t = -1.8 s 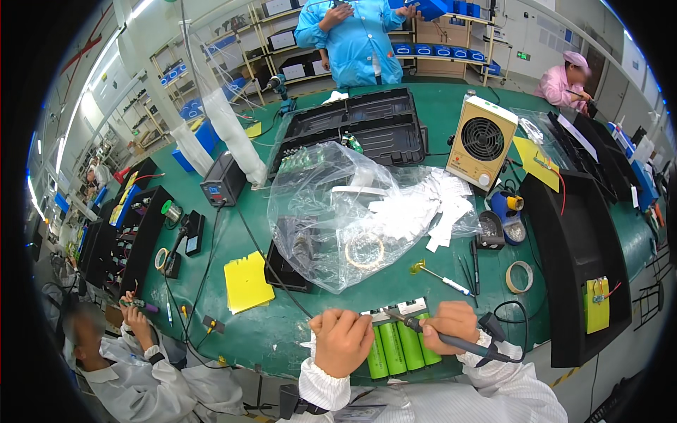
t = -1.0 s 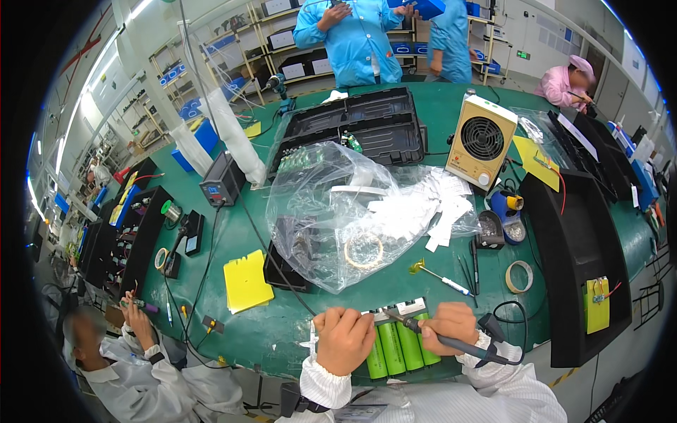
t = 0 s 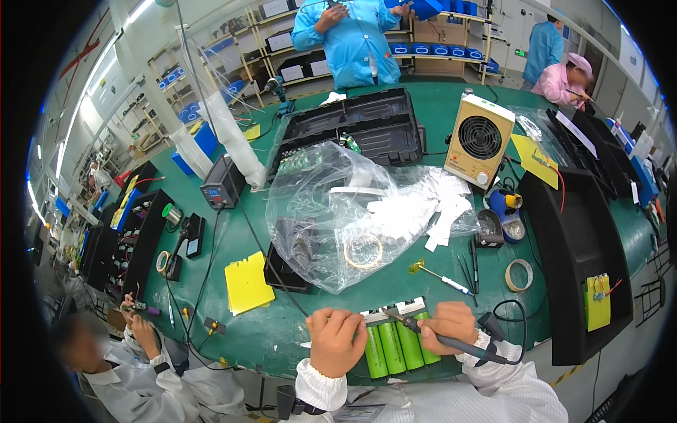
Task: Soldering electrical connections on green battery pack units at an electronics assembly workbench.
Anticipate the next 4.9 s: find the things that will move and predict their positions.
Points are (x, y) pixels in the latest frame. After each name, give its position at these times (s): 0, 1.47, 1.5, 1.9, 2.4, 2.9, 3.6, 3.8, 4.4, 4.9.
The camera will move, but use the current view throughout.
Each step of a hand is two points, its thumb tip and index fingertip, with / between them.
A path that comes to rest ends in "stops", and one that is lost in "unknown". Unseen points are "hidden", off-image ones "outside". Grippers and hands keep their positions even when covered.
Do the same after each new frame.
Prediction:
green battery pack: (400, 341) (400, 341) (400, 341) (400, 341) (398, 342) (398, 339) (399, 324) stops
soldering iron: (453, 342) (526, 271) (528, 268) (538, 220) (531, 210) (531, 210) (531, 210) (531, 210) (531, 210) (544, 256)
solder wire in black sleeve: (271, 269) (245, 266) (246, 266) (256, 277) (280, 280) (298, 262) (314, 278) (303, 280) (267, 296) (257, 272)
left hand: (359, 325)/(360, 321) (294, 335)/(290, 329) (293, 336)/(290, 330) (297, 344)/(293, 339) (364, 352)/(351, 352) (375, 344)/(361, 342) (377, 345)/(363, 334) (374, 348)/(359, 339) (328, 371)/(330, 371) (349, 342)/(350, 339)
right hand: (424, 327)/(424, 325) (511, 248)/(511, 242) (513, 246)/(513, 241) (531, 208)/(527, 209) (435, 324)/(432, 320) (411, 324)/(418, 327) (417, 339)/(421, 300) (418, 337)/(423, 296) (521, 226)/(525, 220) (532, 242)/(537, 238)

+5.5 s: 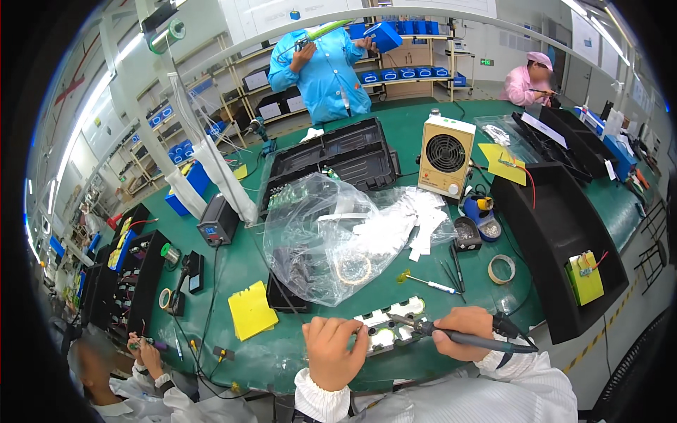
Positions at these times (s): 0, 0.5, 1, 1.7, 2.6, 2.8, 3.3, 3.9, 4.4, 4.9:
soldering iron: (460, 337) (460, 336) (459, 339) (454, 340) (457, 337) (459, 337) (458, 336) (458, 337) (457, 338) (504, 293)
solder wire in black sleeve: (278, 281) (277, 281) (278, 282) (283, 284) (272, 297) (272, 296) (275, 293) (255, 301) (257, 299) (249, 303)
left hand: (362, 331)/(360, 330) (365, 330)/(363, 327) (367, 329)/(365, 327) (371, 329)/(369, 327) (362, 338)/(362, 332) (366, 336)/(363, 332) (371, 333)/(370, 329) (345, 336)/(343, 335) (350, 338)/(346, 335) (329, 348)/(324, 351)
right hand: (433, 335)/(436, 326) (433, 334)/(435, 325) (433, 337)/(435, 326) (432, 339)/(433, 329) (435, 337)/(435, 328) (437, 334)/(437, 326) (437, 334)/(438, 327) (436, 335)/(437, 327) (436, 334)/(436, 327) (485, 278)/(486, 272)

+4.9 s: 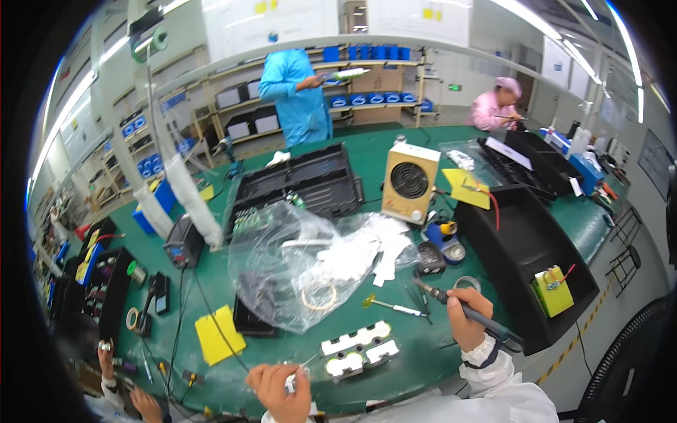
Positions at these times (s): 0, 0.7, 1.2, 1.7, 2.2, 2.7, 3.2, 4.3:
green battery pack: (360, 351) (360, 351) (362, 353) (351, 360) (366, 380) (367, 360) (361, 357) (361, 357)
soldering iron: (470, 313) (478, 238) (466, 232) (466, 232) (466, 232) (466, 232) (466, 232) (477, 352)
solder wire in black sleeve: (218, 328) (216, 309) (237, 338) (223, 372) (219, 371) (233, 345) (243, 335) (237, 314)
left hand: (299, 373)/(295, 375) (279, 387)/(275, 396) (310, 393)/(305, 396) (303, 419)/outside (277, 411)/(277, 410) (295, 395)/(292, 392) (332, 385)/(329, 382) (346, 367)/(349, 360)
right hand: (451, 300)/(451, 294) (467, 230)/(463, 232) (397, 360)/(376, 325) (379, 343)/(367, 332) (396, 354)/(386, 377) (389, 339)/(402, 368) (466, 251)/(466, 250) (468, 343)/(470, 339)

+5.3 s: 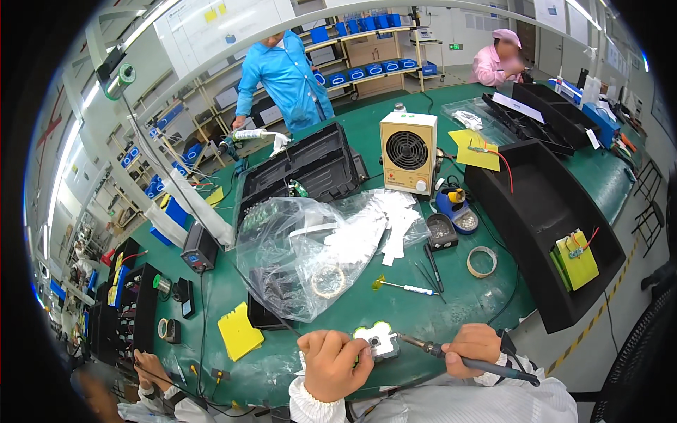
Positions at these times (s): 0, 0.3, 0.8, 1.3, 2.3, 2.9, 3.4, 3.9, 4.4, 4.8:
soldering iron: (465, 362) (465, 361) (465, 360) (465, 359) (447, 343) (382, 370) (380, 368) (380, 369) (379, 370) (452, 300)
solder wire in black sleeve: (260, 296) (261, 298) (263, 298) (265, 298) (210, 337) (225, 342) (230, 343) (231, 341) (232, 340) (206, 340)

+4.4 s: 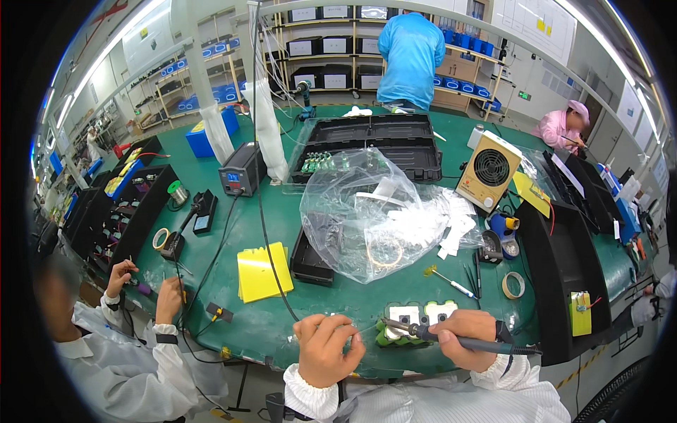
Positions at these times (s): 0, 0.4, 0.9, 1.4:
soldering iron: (461, 342) (518, 297) (538, 262) (533, 230)
solder wire in black sleeve: (276, 278) (251, 269) (244, 258) (303, 248)
left hand: (351, 338)/(353, 335) (306, 331)/(305, 327) (172, 234)/(172, 224) (297, 298)/(293, 297)
right hand: (440, 337)/(436, 331) (511, 281)/(503, 279) (535, 246)/(529, 249) (512, 255)/(508, 243)

